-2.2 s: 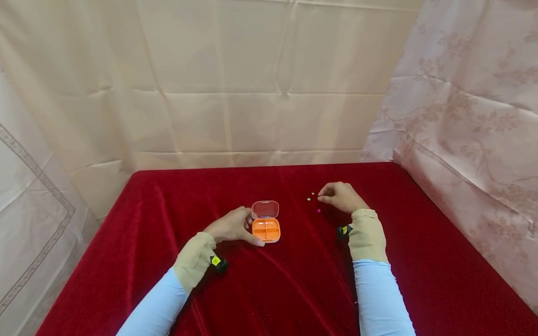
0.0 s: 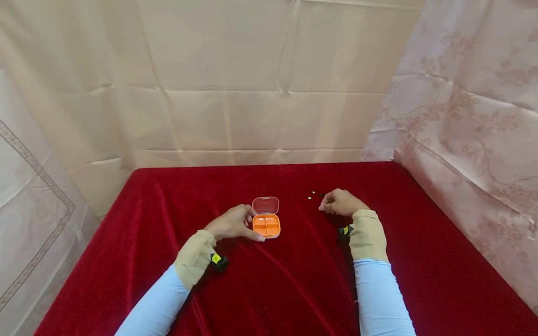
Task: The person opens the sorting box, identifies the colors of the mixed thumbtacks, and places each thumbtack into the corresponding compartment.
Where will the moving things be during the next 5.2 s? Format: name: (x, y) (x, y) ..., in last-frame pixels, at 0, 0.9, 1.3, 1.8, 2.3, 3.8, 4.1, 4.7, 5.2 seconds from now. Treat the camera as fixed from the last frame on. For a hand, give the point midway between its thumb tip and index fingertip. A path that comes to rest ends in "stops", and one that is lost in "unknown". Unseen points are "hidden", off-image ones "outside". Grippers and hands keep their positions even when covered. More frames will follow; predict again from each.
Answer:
pink thumbtack: (319, 210) (328, 188) (327, 188) (326, 189) (320, 192) (309, 199) (306, 202) (303, 203) (300, 205)
right hand: (323, 208) (328, 191) (329, 191) (328, 191) (321, 194) (311, 200) (309, 202) (307, 204) (303, 205)

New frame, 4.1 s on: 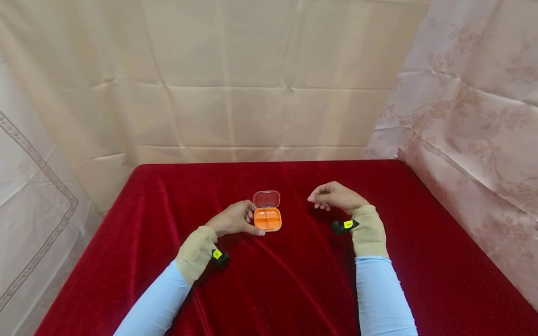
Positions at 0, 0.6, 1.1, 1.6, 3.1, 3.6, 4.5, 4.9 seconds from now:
pink thumbtack: (308, 200) (305, 201) (303, 203) (300, 204) (293, 207) (290, 209) hidden hidden
right hand: (311, 200) (309, 202) (306, 203) (304, 204) (296, 206) (292, 208) (284, 213) (282, 213)

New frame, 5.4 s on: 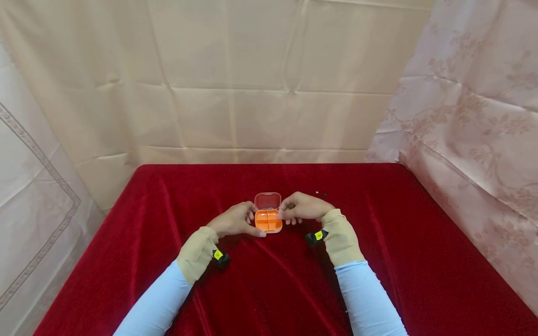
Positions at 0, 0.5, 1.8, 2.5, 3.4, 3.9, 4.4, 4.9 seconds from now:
right hand: (281, 217) (274, 222) (265, 225) (262, 224) (269, 216) (273, 214) (280, 209) (282, 207)

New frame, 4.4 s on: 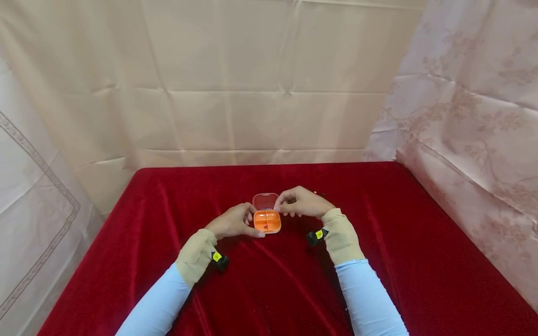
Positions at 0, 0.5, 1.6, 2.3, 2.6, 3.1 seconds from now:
right hand: (277, 210) (280, 208) (302, 196) (315, 193) (316, 193) (313, 197)

